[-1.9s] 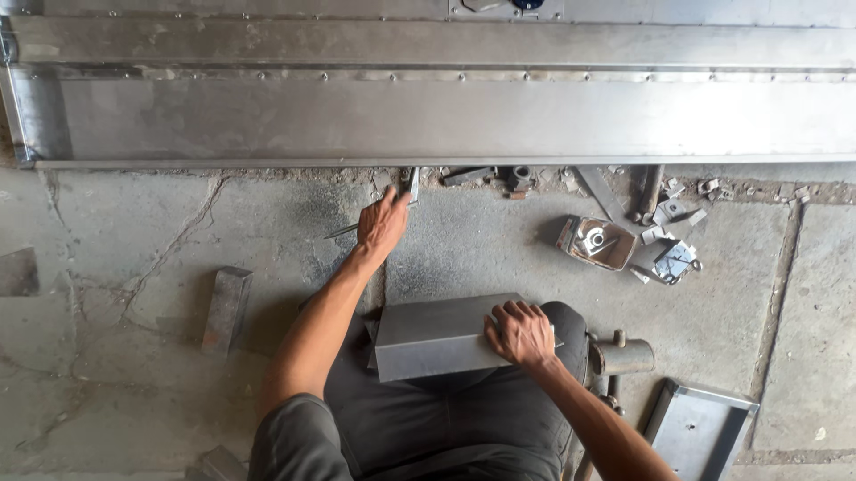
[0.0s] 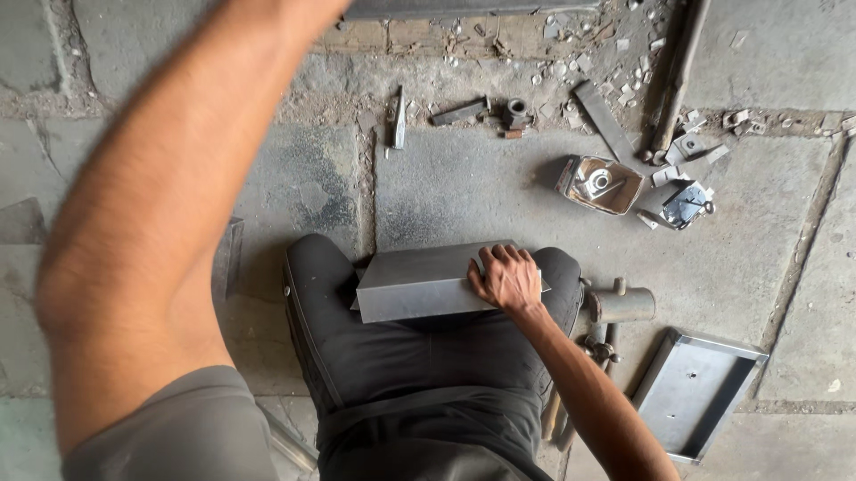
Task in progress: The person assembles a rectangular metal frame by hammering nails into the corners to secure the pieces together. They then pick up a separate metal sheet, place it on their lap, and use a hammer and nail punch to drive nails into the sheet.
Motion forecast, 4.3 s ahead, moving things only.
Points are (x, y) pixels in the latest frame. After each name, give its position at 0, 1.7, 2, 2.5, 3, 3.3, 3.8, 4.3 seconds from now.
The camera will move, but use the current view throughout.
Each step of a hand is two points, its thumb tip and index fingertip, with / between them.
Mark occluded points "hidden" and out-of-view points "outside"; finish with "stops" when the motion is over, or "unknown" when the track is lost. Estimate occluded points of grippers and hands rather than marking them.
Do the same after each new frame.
folded sheet metal box: (441, 282) (460, 275) stops
pointed steel punch: hidden hidden hidden (293, 12) outside (327, 59) (352, 117) (290, 360)
long steel door panel: hidden outside outside outside outside outside outside (458, 66)
right hand: (474, 261)/(488, 260) (463, 196)/(467, 174) (417, 18)/outside outside (397, 23)/(402, 12) (409, 185)/(408, 179) (561, 250)/(567, 233) (636, 389)/(637, 379)

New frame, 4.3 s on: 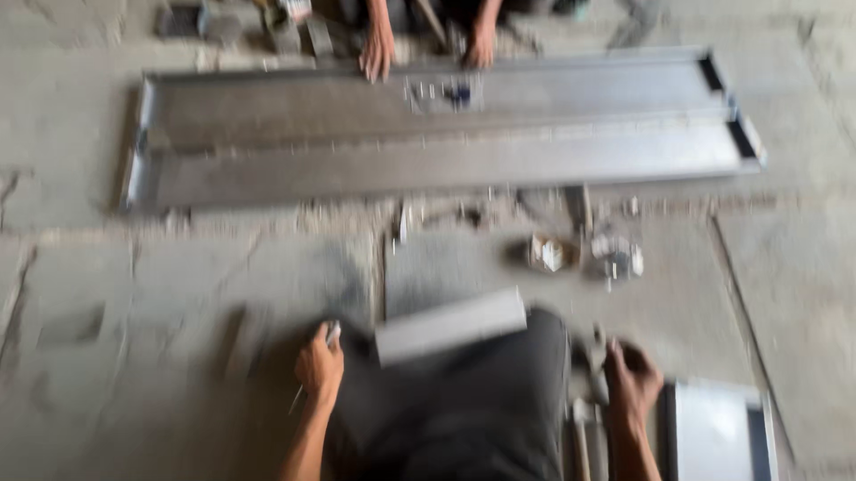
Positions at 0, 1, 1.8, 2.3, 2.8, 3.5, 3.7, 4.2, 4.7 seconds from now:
folded sheet metal box: (451, 331) hidden (437, 341) (438, 347) (439, 354) (429, 343) (433, 342) (436, 341) (430, 336)
pointed steel punch: (314, 367) hidden (433, 349) (446, 359) (460, 370) (526, 363) (526, 361) (523, 350) (526, 326)
right hand: (615, 341)/(616, 339) (524, 371)/(525, 362) unknown

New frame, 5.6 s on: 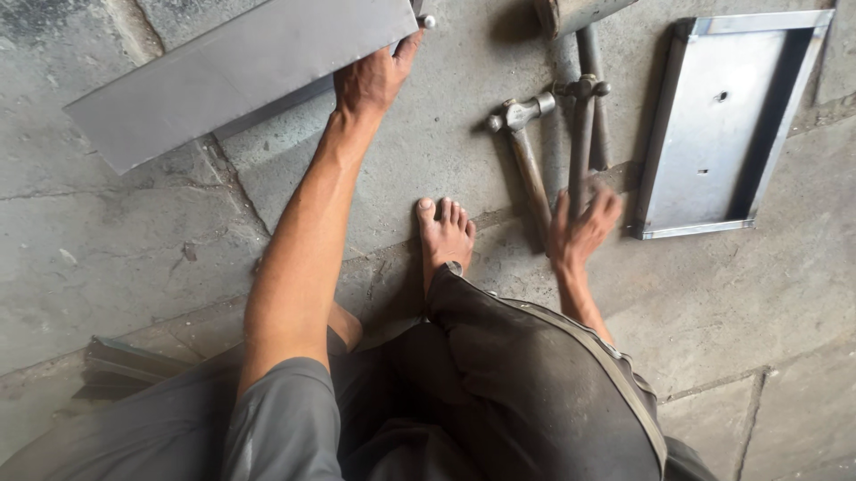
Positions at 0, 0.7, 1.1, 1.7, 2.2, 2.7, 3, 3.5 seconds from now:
folded sheet metal box: (247, 77) (261, 70) (251, 68) (260, 67) (265, 72) (266, 70) (267, 80) (259, 77)
dark-handled ball-peen hammer: (582, 147) (551, 89) (583, 97) (571, 107) (522, 86) (563, 83) (498, 114) (441, 222)
left hand: (423, 34)/(398, 30) (423, 30)/(401, 23) (416, 29)/(394, 25) (417, 27)/(397, 22) (421, 33)/(403, 28) (420, 24)/(401, 24) (419, 28)/(405, 25) (412, 85)/(411, 56)
right hand: (560, 193)/(576, 185) (553, 173)/(578, 128) (558, 183)/(577, 143) (549, 191)/(556, 157) (544, 185)/(554, 148) (540, 182)/(551, 151) (512, 203)/(524, 155) (444, 60)/(452, 29)

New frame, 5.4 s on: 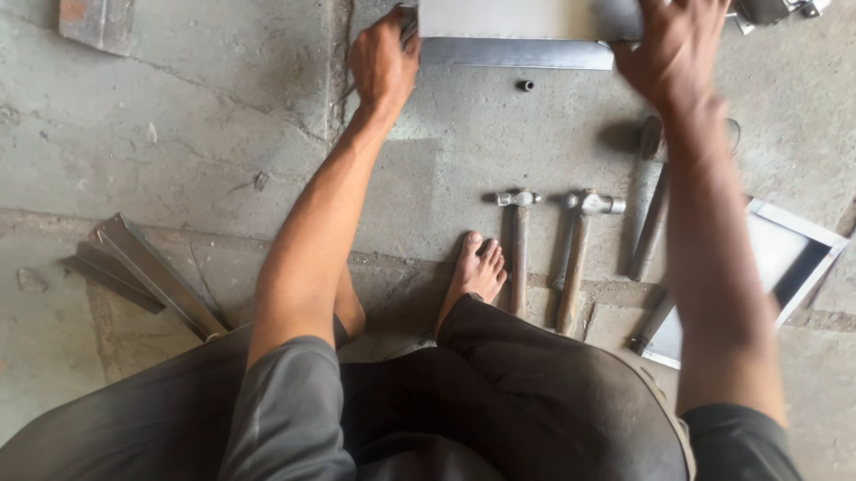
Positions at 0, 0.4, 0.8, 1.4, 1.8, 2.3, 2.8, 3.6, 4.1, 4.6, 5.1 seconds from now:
folded sheet metal box: (524, 27) (577, 19) (579, 21) (582, 24) (573, 31) (580, 19) stops
pointed steel punch: hidden (379, 24) (378, 43) (376, 68) (364, 74) (382, 75) (391, 141) (501, 130) (466, 77) (478, 127) (514, 121)
left hand: (413, 27)/(407, 17) (449, 13)/outside unknown
right hand: (628, 29)/outside (518, 94)/(530, 74) (440, 73)/(442, 64) (494, 87)/(495, 70) (498, 92)/(492, 74) (499, 99)/(492, 76) (503, 91)/(498, 67) (506, 116)/(505, 91) (656, 112)/outside (731, 121)/outside (735, 109)/outside

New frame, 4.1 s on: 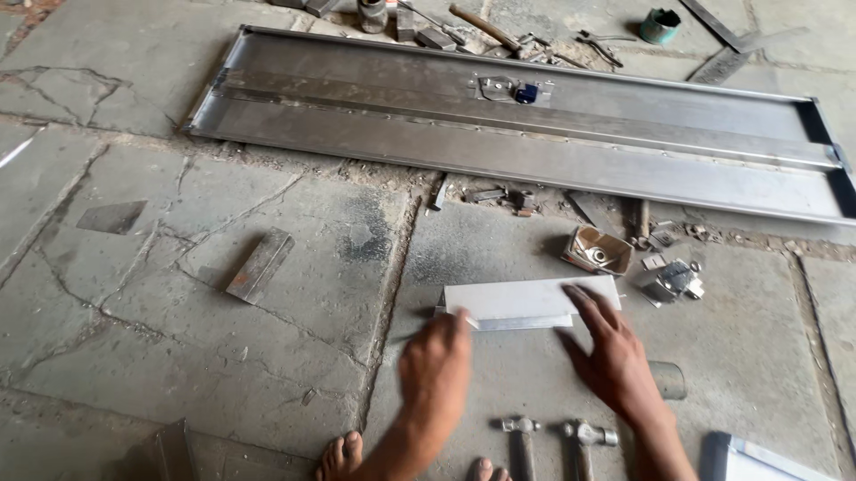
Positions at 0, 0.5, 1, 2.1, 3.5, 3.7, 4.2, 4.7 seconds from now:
pointed steel punch: (465, 321) (472, 344) (494, 344) (490, 339) (463, 326) (461, 324) (452, 324) (463, 330)
dark-handled ball-peen hammer: (524, 444) (524, 444) (524, 444) (524, 441) (525, 383) (515, 353) (527, 397) (512, 362)
left hand: (457, 332)/(463, 309) (490, 363)/(504, 349) (530, 381)/(548, 368) (478, 347)/(496, 329) (464, 321)/(460, 318) (464, 320)/(460, 316) (459, 318)/(456, 320) (465, 322)/(462, 316)
right hand: (566, 341)/(570, 292) (573, 337)/(669, 325) (589, 336)/(664, 317) (514, 471)/(524, 439) (527, 380)/(535, 363) (518, 361)/(523, 345) (523, 380)/(532, 364) (518, 368)/(523, 353)

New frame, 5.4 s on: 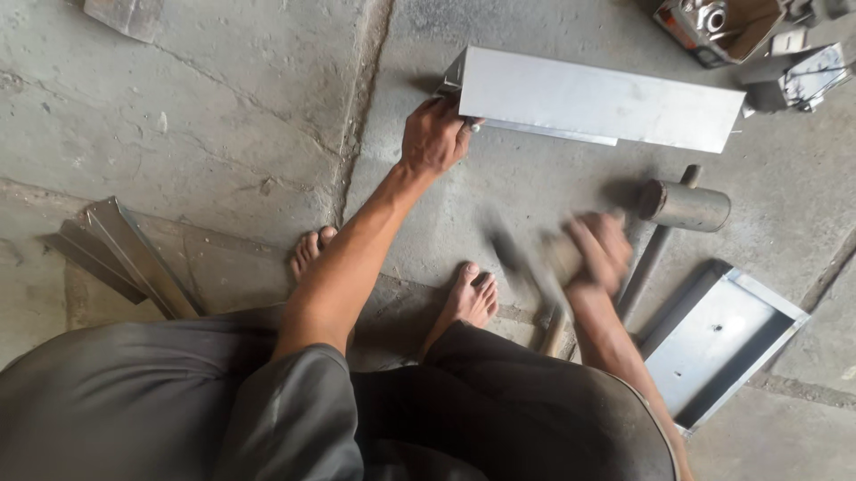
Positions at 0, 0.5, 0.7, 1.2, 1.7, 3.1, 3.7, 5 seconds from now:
folded sheet metal box: (599, 100) (600, 102) (596, 102) (600, 104) (594, 94) (592, 105) (655, 57) (484, 85)
pointed steel punch: (473, 126) (471, 125) (472, 125) (473, 123) (468, 115) (437, 78) (467, 48) (251, 61)
dark-handled ball-peen hammer: (546, 261) (529, 193) (528, 208) (526, 233) (528, 220) (518, 285) stops
left hand: (479, 111)/(474, 109) (479, 110)/(479, 108) (475, 112)/(474, 109) (471, 110)/(473, 107) (474, 101)/(475, 94) (459, 96)/(460, 92) (509, 85)/(479, 14) (366, 77)/(386, 34)
right hand: (546, 219)/(564, 208) (540, 202)/(554, 180) (540, 214)/(557, 198) (534, 227)/(552, 203) (537, 220)/(553, 198) (579, 100)/(564, 38) (718, 92)/(748, 53) (541, 128)/(565, 100)

